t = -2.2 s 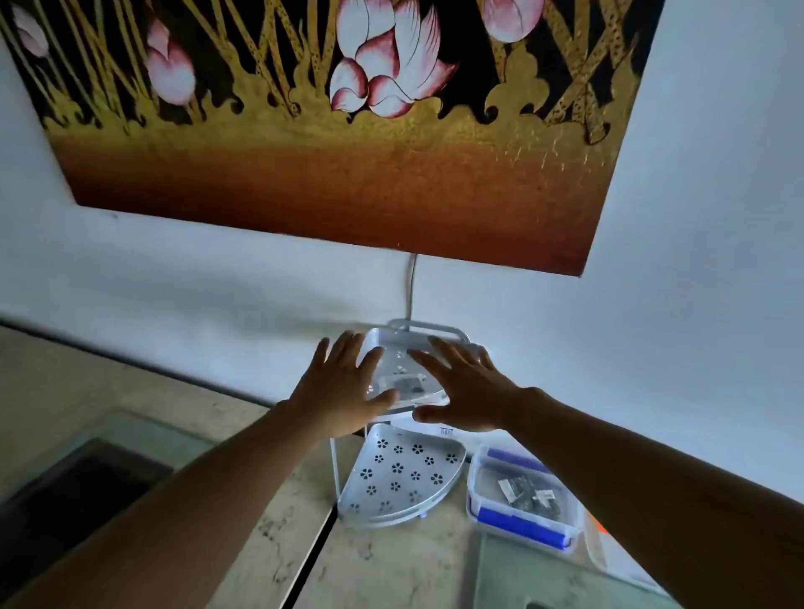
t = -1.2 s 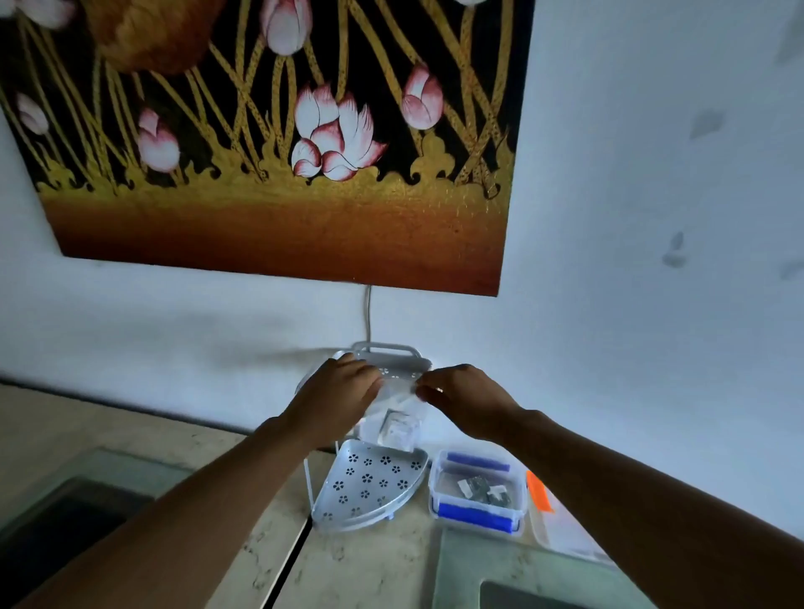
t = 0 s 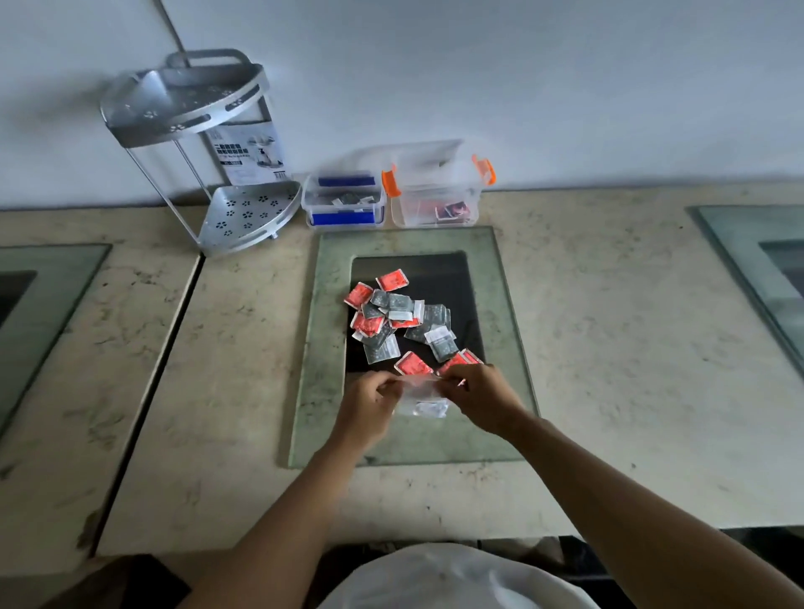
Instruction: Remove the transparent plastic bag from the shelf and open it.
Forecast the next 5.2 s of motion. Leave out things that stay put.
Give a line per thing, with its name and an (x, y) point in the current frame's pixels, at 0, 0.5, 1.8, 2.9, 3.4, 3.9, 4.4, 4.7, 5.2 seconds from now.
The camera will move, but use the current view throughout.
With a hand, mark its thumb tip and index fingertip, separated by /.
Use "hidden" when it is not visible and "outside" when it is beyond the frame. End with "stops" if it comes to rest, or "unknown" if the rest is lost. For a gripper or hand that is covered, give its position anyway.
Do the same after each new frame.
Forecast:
transparent zip plastic bag: (421, 396) (422, 402) (411, 408) (425, 403) (413, 397) (395, 371) (400, 335) (401, 304) (354, 214)
left hand: (408, 380)/(404, 387) (411, 391)/(410, 401) (408, 405)/(418, 413) (419, 390)/(402, 397) (438, 431)/(416, 382) (412, 362)/(419, 378) (401, 317)/(416, 342) (391, 319)/(399, 330) (344, 238)/(349, 249)
right hand: (441, 386)/(440, 390) (435, 396)/(434, 401) (416, 405)/(417, 409) (437, 396)/(438, 399) (429, 387)/(426, 389) (435, 378)/(430, 379) (412, 357)/(409, 363) (411, 322)/(408, 327) (361, 223)/(358, 230)

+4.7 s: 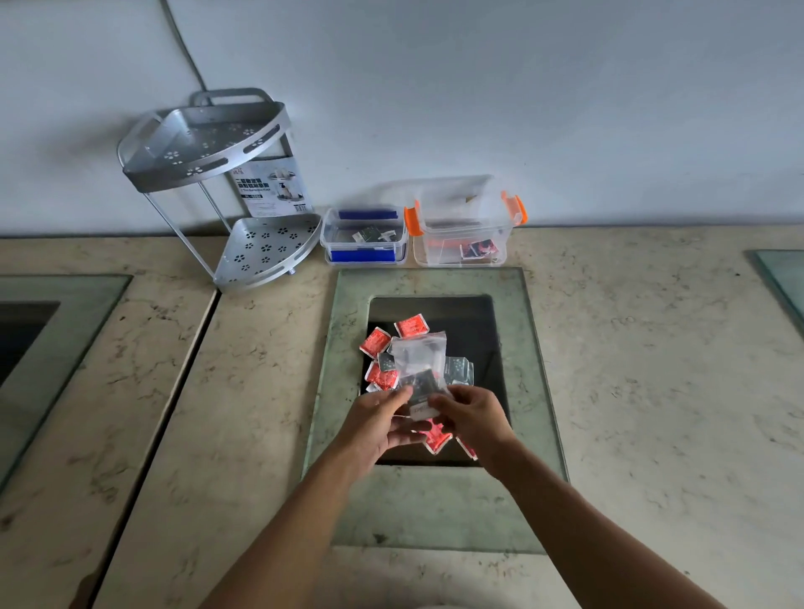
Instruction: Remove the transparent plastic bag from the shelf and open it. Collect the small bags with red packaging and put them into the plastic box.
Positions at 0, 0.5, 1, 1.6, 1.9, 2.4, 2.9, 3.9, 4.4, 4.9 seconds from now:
transparent zip plastic bag: (421, 372) (378, 271) (364, 227) (364, 231) (361, 223) (382, 249) (463, 376) (602, 524) (601, 519) (616, 511)
left hand: (408, 390)/(417, 400) (363, 288)/(368, 299) (346, 235)/(349, 243) (346, 224)/(351, 231) (346, 219)/(350, 225) (371, 273)/(372, 274) (452, 400)/(456, 402) (601, 542)/(592, 565) (583, 517)/(569, 533) (455, 449)/(456, 468)
right hand: (431, 395)/(428, 399) (381, 274)/(377, 282) (365, 223)/(361, 228) (372, 218)/(366, 217) (374, 218)/(369, 213) (397, 273)/(396, 268) (484, 401)/(483, 407) (643, 559)/(650, 565) (639, 531)/(647, 527) (496, 451)/(502, 443)

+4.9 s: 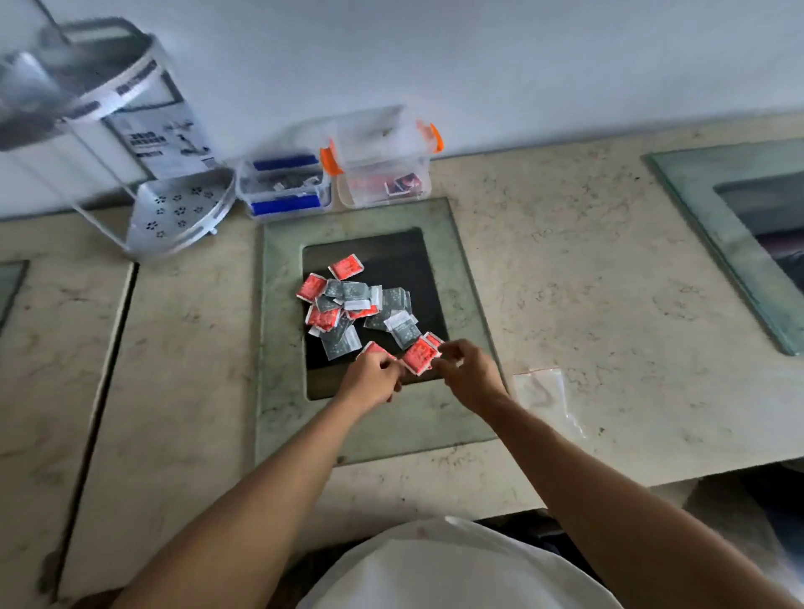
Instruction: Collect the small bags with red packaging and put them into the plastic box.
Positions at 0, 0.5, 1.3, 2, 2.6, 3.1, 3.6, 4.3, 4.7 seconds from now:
small red packet: (323, 318) (323, 318) (323, 318) (323, 318) (323, 318) (323, 318) (320, 314) (342, 342) hidden
bunch of red packets: hidden hidden hidden (352, 376) (337, 356) (304, 350) (296, 346) (325, 348) (322, 346)
left hand: (398, 366)/(400, 381) (368, 368)/(372, 378) (389, 349)/(406, 382) (346, 366)/(353, 364) (327, 330)/(344, 335) (296, 321)/(313, 332) (284, 323)/(301, 329) (331, 332)/(338, 330) (324, 342)/(332, 331)
right hand: (434, 359)/(440, 353) (405, 358)/(409, 351) (410, 356)/(421, 342) (373, 350)/(374, 347) (337, 340)/(343, 336) (323, 330)/(322, 305) (324, 324)/(326, 315) (345, 322)/(346, 323) (375, 320)/(373, 310)

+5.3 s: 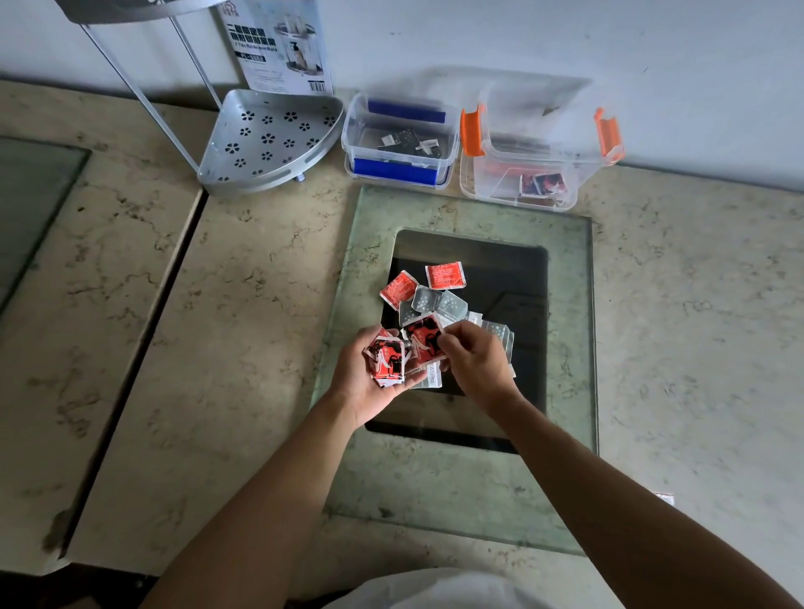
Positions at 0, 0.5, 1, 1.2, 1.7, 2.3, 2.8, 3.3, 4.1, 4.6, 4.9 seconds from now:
small red packet: (445, 275) (443, 274) (442, 274) (404, 274) hidden hidden hidden hidden hidden hidden hidden
small red packet: (400, 290) (400, 290) (400, 290) (399, 292) (398, 295) (364, 293) hidden hidden hidden hidden hidden
bunch of red packets: (386, 358) (379, 327) (378, 299) (379, 298) (360, 307) (364, 309) (371, 299) (391, 297) (401, 300) (470, 215) (538, 123)
left hand: (390, 327)/(410, 333) (395, 321)/(398, 310) (368, 260)/(385, 273) (360, 259)/(381, 274) (343, 268)/(365, 286) (336, 266)/(373, 283) (366, 265)/(390, 282) (365, 263)/(392, 258) (387, 263)/(419, 276) (466, 193)/(471, 201) (536, 102)/(528, 116)
right hand: (440, 337)/(438, 348) (455, 287)/(449, 279) (437, 273)/(450, 269) (386, 282)/(399, 280) (385, 301)/(399, 278) (363, 288)/(373, 281) (391, 290)/(401, 283) (404, 272)/(409, 277) (413, 284)/(413, 280) (497, 198)/(478, 210) (559, 113)/(546, 120)

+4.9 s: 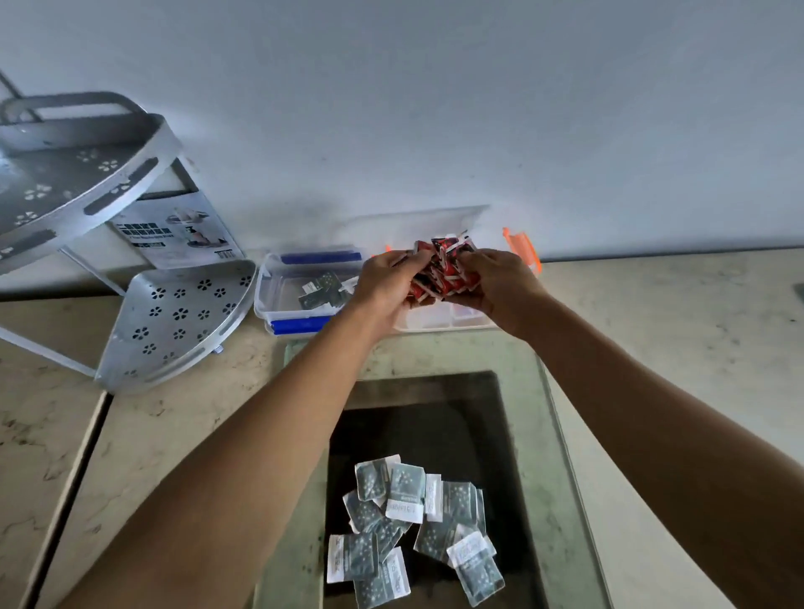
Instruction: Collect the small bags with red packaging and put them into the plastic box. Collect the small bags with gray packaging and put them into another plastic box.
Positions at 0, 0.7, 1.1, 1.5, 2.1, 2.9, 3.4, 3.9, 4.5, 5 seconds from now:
bunch of red packets: (442, 269) (450, 287) stops
small gray packet: (476, 569) (476, 569) (476, 569) (476, 569) (460, 549) (460, 575) outside outside hidden hidden
small gray packet: (436, 539) (436, 539) (436, 539) (436, 539) (436, 539) (436, 539) (440, 543) (443, 573) outside hidden
small gray packet: hidden hidden hidden hidden hidden hidden hidden hidden (466, 550) (459, 586)
left hand: (431, 255)/(429, 265) (427, 268)/(429, 273) (422, 244)/(432, 248) (399, 287)/(416, 276) (397, 580)/(403, 564) (446, 591)/(448, 594) outside/(427, 596) (398, 582)/(423, 608) outside/(439, 594) (417, 571)/(440, 599)
right hand: (459, 258)/(448, 266) (471, 272)/(466, 276) (469, 256)/(456, 253) (449, 303)/(445, 289) (464, 593)/(455, 550) outside (445, 566)/(461, 531) (451, 604)/(458, 572) (459, 569)/(477, 536) (473, 575)/(472, 574)

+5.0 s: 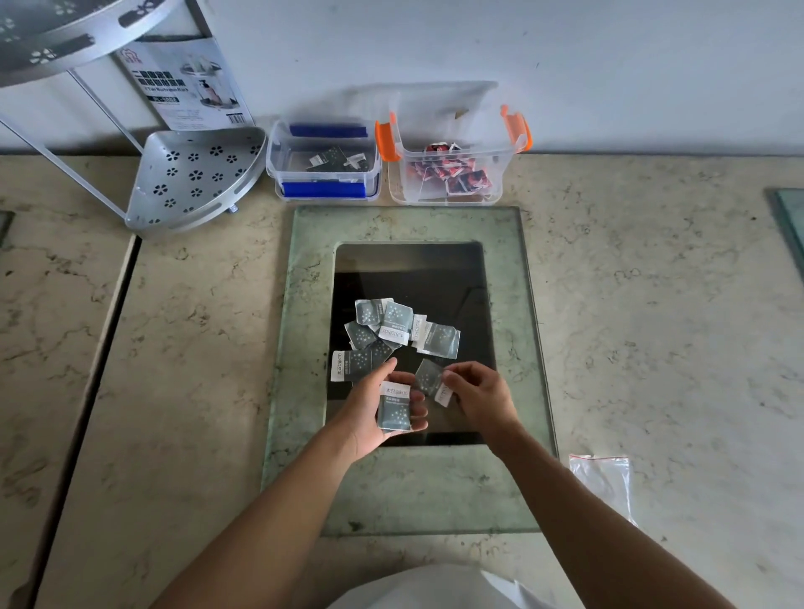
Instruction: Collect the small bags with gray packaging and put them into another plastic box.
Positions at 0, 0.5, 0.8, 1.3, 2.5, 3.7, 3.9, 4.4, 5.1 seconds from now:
small gray packet: (435, 380) (413, 398) hidden hidden hidden hidden hidden hidden hidden
small gray packet: (396, 323) (396, 323) (396, 323) (396, 323) (396, 323) (385, 312) (361, 320) (329, 363) hidden
small gray packet: hidden hidden hidden hidden hidden (376, 334) (380, 331) (389, 325) (385, 325)
bunch of gray packets: (394, 407) (406, 416) (399, 384) (407, 385) (390, 381) (344, 371) (334, 370) (331, 385) (340, 375)
left hand: (403, 364)/(419, 386) (426, 393)/(438, 386) (408, 381)/(421, 361) (423, 356)/(421, 360) (398, 358)/(398, 352) (351, 346)/(344, 337) (335, 325)/(352, 342) (316, 325)/(345, 344) (344, 354)/(337, 341)
right hand: (446, 373)/(445, 373) (427, 359)/(428, 357) (438, 347)/(446, 332) (457, 351)/(462, 350) (419, 334)/(421, 325) (388, 310)/(400, 300) (360, 326)/(361, 321) (387, 330)/(404, 308) (373, 323)/(382, 317)

